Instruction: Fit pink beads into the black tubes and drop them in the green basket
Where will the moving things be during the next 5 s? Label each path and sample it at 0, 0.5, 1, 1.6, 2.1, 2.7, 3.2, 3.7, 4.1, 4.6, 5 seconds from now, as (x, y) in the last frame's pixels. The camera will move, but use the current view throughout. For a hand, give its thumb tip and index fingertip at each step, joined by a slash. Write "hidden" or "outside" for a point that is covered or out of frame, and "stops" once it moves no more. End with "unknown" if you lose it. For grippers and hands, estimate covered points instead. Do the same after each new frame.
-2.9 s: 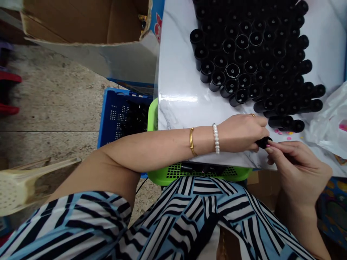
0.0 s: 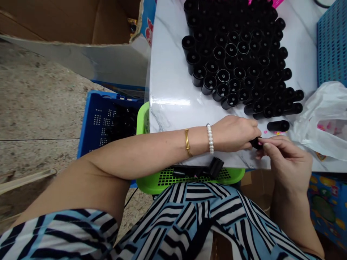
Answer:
black tube: (256, 143) (253, 143) (252, 142) (245, 148) (223, 168) stops
black tube: (278, 126) (278, 126) (278, 126) (278, 126) (259, 134) (251, 136) (251, 137) (251, 137) (250, 142) (246, 129) (250, 129)
pink bead: (261, 143) hidden hidden (250, 151) (227, 171) stops
left hand: (251, 143)/(251, 138) (251, 144)/(252, 138) (248, 144)/(252, 139) (239, 153)/(246, 148) (254, 144)/(258, 129) (246, 140)/(250, 134) (247, 141)/(254, 134) (247, 142)/(253, 137) (247, 143)/(254, 137) (249, 137)/(247, 130) (249, 134)/(253, 126)
right hand: (260, 143)/(260, 141) (257, 139)/(265, 139) (258, 141)/(259, 137) (270, 141)/(267, 140) (257, 139)/(266, 127) (246, 166)/(251, 151) (264, 146)/(261, 143) (253, 136)/(260, 136) (252, 139)/(258, 134) (263, 140)/(260, 133) unknown

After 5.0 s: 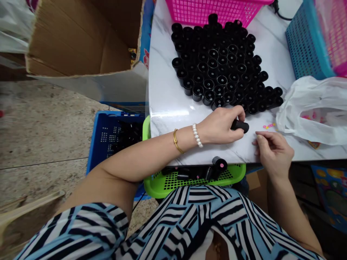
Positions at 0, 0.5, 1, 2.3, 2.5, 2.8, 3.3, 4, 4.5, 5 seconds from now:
black tube: (240, 126) (247, 119) (243, 135) (244, 136) (245, 135) (244, 134) (224, 164) hidden hidden hidden
black tube: hidden hidden hidden hidden hidden hidden hidden (226, 100) (226, 102) (237, 131)
pink bead: hidden hidden hidden hidden (247, 135) (240, 145) (226, 163) hidden hidden hidden
left hand: (239, 130)/(242, 123) (239, 125)/(255, 116) (238, 138)/(244, 134) (238, 140)/(243, 139) (239, 138)/(246, 137) (239, 137)/(245, 137) (217, 168)/(229, 173) (226, 108)/(224, 98) (216, 103)/(221, 102) (236, 138)/(244, 124)

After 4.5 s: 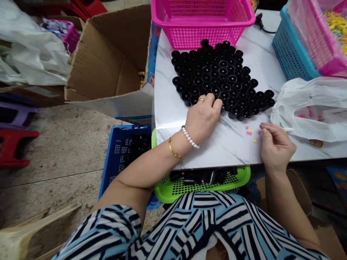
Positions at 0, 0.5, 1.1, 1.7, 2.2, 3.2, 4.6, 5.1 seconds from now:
black tube: (221, 108) (234, 134) (238, 139) (238, 140) (238, 139) (239, 143) hidden hidden
yellow bead: (255, 141) (249, 138) (241, 135) (240, 137) (240, 138) hidden hidden hidden
left hand: (212, 111)/(217, 109) (233, 141)/(239, 127) (237, 146)/(236, 139) (237, 145)/(235, 141) (237, 144)/(236, 139) (239, 145)/(237, 142) (231, 122)/(240, 110) (233, 123)/(231, 119)
right hand: (266, 129)/(263, 125) (249, 154)/(250, 149) (244, 139)/(242, 135) (235, 137)/(244, 138) (237, 139)/(246, 138) (232, 141)/(242, 136) (259, 151)/(259, 141) (250, 165)/(255, 145)

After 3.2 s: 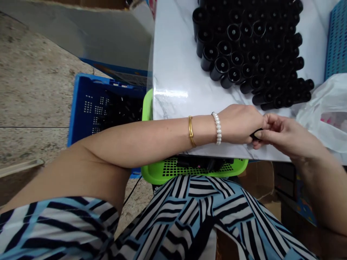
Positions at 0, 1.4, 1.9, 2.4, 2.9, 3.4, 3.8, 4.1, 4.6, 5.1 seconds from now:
black tube: hidden hidden (255, 105) (252, 119) (250, 118) (251, 125) (252, 130) (253, 129) (256, 136) (261, 138)
pink bead: hidden (269, 132) (269, 132) (269, 132) (269, 132) (269, 132) (268, 136) (266, 137) (262, 138) hidden
left hand: (254, 137)/(252, 133) (253, 107)/(270, 94) (259, 109)/(256, 104) (251, 122)/(258, 113) (248, 129)/(254, 116) (248, 134)/(251, 123) (248, 137)/(253, 123) (248, 137)/(253, 124) (250, 141)/(250, 132) (255, 144)/(255, 135)
right hand: (254, 131)/(262, 128) (267, 146)/(274, 136) (255, 158)/(269, 140) (274, 150)/(296, 135) (280, 129)/(297, 114) (275, 131)/(294, 114) (250, 151)/(267, 136) (248, 160)/(249, 157) (260, 142)/(262, 136) (261, 130)/(268, 135)

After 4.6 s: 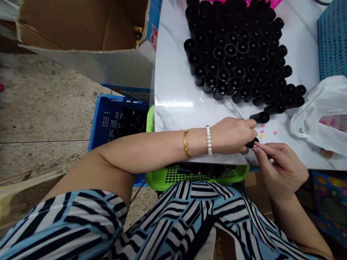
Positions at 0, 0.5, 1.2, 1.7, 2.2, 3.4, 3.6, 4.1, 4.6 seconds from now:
black tube: (260, 118) (260, 118) (260, 118) (257, 124) (253, 134) (251, 129) (251, 129) (254, 132) (253, 127)
yellow bead: (262, 136) (262, 136) (262, 136) (262, 136) (262, 136) (262, 136) (262, 136) (261, 145) (259, 155)
left hand: (246, 148)/(246, 140) (251, 151)/(251, 142) (230, 178)/(228, 165) (251, 130)/(262, 117) (249, 139)/(257, 131) (244, 132)/(246, 130) (240, 129)/(243, 129) (250, 135)/(263, 129) (250, 133)/(259, 125)
right hand: (255, 148)/(256, 143) (253, 137)/(262, 142) (311, 157)/(309, 158) (267, 146)/(271, 135) (266, 152)/(265, 152) (271, 140)/(274, 142) (265, 139)/(266, 139) (249, 156)/(256, 142) (258, 156)/(257, 154)

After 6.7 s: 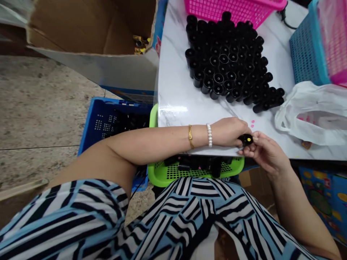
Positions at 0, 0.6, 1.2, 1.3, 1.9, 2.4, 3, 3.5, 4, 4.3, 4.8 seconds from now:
black tube: (246, 139) (246, 140) (243, 146) (234, 160) hidden hidden hidden hidden hidden hidden hidden
black tube: (260, 108) (260, 108) (260, 108) (260, 108) (260, 108) (258, 111) (237, 120) (240, 136) (242, 136) (245, 132) (244, 133)
yellow bead: (249, 139) (248, 139) (246, 146) (236, 162) hidden hidden hidden hidden hidden hidden hidden
pink bead: hidden hidden hidden (237, 128) hidden hidden (235, 133) (247, 140) hidden hidden hidden
left hand: (239, 143)/(248, 141) (240, 142)/(247, 141) (236, 150)/(245, 147) (227, 160)/(238, 159) (236, 130)/(242, 123) (245, 124)/(249, 112) (234, 126)/(240, 120) (236, 143)/(241, 137) (238, 141)/(239, 139) (239, 141)/(239, 142) (240, 137)/(240, 133)
right hand: (250, 140)/(252, 142) (248, 138)/(252, 143) (249, 139)/(255, 142) (258, 136)/(262, 142) (253, 133)/(251, 127) (257, 113)/(260, 115) (227, 154)/(235, 135) (249, 142)/(248, 141) (243, 136)/(249, 137) (243, 134)/(253, 134) (248, 133)/(249, 133)

